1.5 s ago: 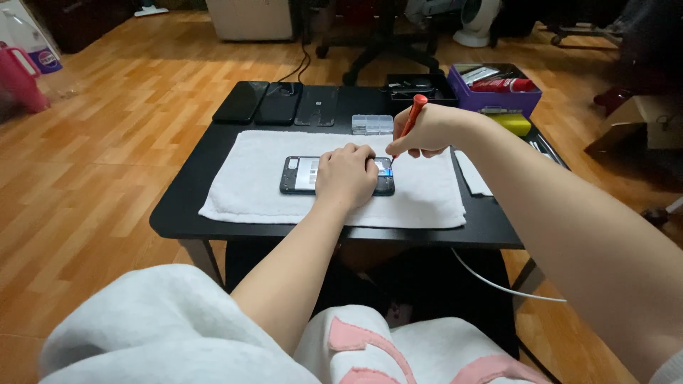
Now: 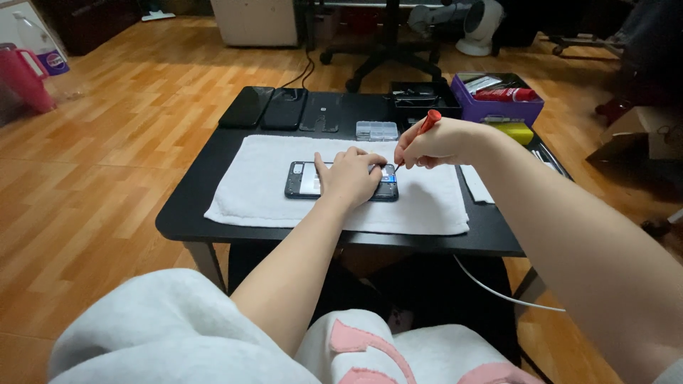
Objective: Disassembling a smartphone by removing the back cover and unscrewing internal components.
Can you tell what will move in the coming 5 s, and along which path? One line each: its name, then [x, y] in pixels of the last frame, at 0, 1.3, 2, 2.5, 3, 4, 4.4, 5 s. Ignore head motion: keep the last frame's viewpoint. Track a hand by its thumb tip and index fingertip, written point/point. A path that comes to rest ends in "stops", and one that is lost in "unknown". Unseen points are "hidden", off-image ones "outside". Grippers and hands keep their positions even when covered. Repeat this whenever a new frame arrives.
left hand: [379, 167]/[385, 163] [378, 166]/[385, 162] [378, 168]/[384, 164] [378, 168]/[384, 163] [378, 168]/[385, 164] [377, 168]/[391, 166] [378, 170]/[392, 171] [378, 173]/[394, 174]
right hand: [405, 168]/[397, 165] [397, 164]/[393, 165] [401, 166]/[402, 159] [405, 170]/[394, 169] [393, 156]/[390, 166] [396, 147]/[399, 159] [400, 161]/[406, 159] [401, 172]/[397, 168]

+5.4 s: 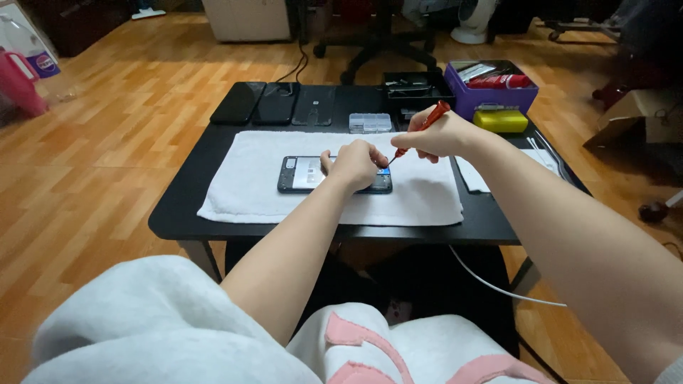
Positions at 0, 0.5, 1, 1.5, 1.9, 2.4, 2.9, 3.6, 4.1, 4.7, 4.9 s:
right hand: [395, 148]/[407, 148] [399, 160]/[391, 150] [392, 140]/[392, 148] [394, 157]/[390, 149] [400, 157]/[390, 150] [397, 154]/[389, 152] [393, 146]/[396, 145] [391, 152]/[387, 153] [393, 149]/[403, 150] [403, 162]/[392, 156] [402, 162]/[390, 157]

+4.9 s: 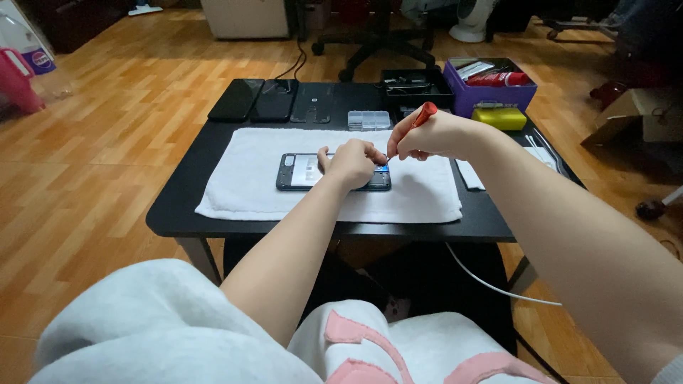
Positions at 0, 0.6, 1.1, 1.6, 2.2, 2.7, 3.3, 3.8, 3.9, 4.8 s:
red precision screwdriver: [411, 129] [412, 130] [416, 129] [416, 130] [415, 135] [415, 134] [415, 131] [420, 130] [419, 131] [431, 129]
right hand: [400, 160]/[388, 155] [390, 138]/[394, 142] [394, 148]/[397, 144] [395, 157]/[393, 150] [402, 165]/[391, 157] [408, 162]/[394, 160] [395, 150]/[388, 153] [395, 149]/[397, 147] [395, 151]/[395, 148] [410, 134]/[408, 132]

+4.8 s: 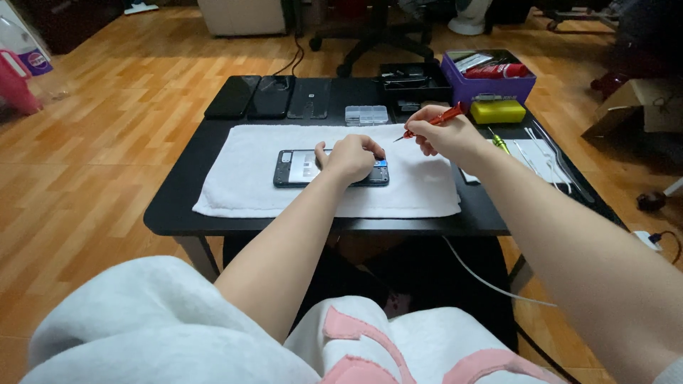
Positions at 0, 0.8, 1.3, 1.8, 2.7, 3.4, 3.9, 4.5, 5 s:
red precision screwdriver: [430, 123] [454, 132] stops
left hand: [364, 159]/[385, 157] [391, 156]/[395, 150] [392, 160]/[393, 153] [390, 163]/[389, 155] [394, 163]/[395, 158] [388, 157]/[388, 160] [393, 158]/[395, 156] [392, 161]/[391, 155] [354, 126]/[354, 121]
right hand: [409, 128]/[406, 127] [438, 125]/[435, 138] [437, 126]/[434, 138] stops

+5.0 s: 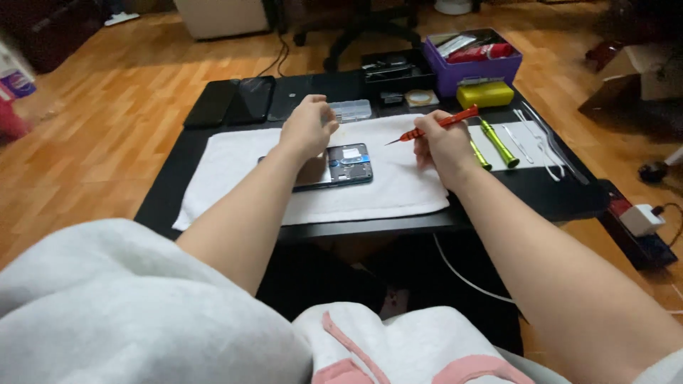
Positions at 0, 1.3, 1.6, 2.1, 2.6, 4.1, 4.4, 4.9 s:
red precision screwdriver: [434, 126] [431, 127] [430, 125] [422, 105] [404, 109] [396, 112] stops
left hand: [334, 125]/[334, 120] [331, 117]/[336, 120] [321, 120]/[332, 117] [320, 153]/[311, 146] [324, 152]/[317, 147] [326, 151]/[316, 142] [323, 153]/[316, 145] [315, 158]/[316, 151]
right hand: [414, 121]/[416, 131] [414, 121]/[415, 132] [413, 119]/[414, 130] [390, 116]/[397, 103] [380, 110]/[383, 123] [372, 117]/[375, 139] stops

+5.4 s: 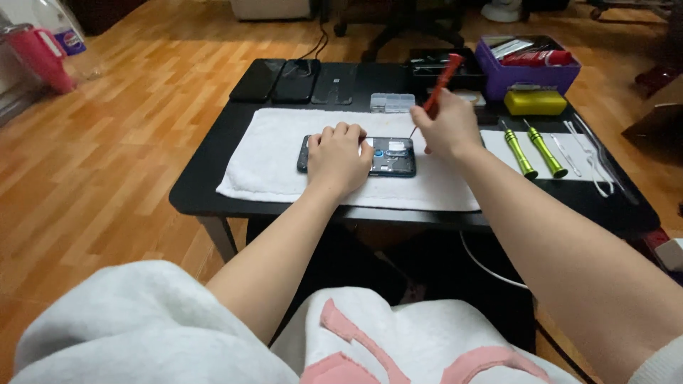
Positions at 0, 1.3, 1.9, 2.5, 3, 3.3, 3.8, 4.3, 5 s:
red precision screwdriver: [435, 94] [425, 97] [437, 103] [432, 102] [428, 101] [429, 101] [431, 108] [438, 108] [434, 103]
left hand: [364, 144]/[363, 137] [394, 138]/[365, 135] stops
right hand: [408, 107]/[425, 120] [408, 119]/[416, 122] [408, 134]/[411, 130] [412, 135]/[414, 124] [407, 121]/[406, 132] [409, 121]/[419, 130] [421, 140]/[411, 137] [403, 107]/[410, 132] [409, 126]/[414, 125]

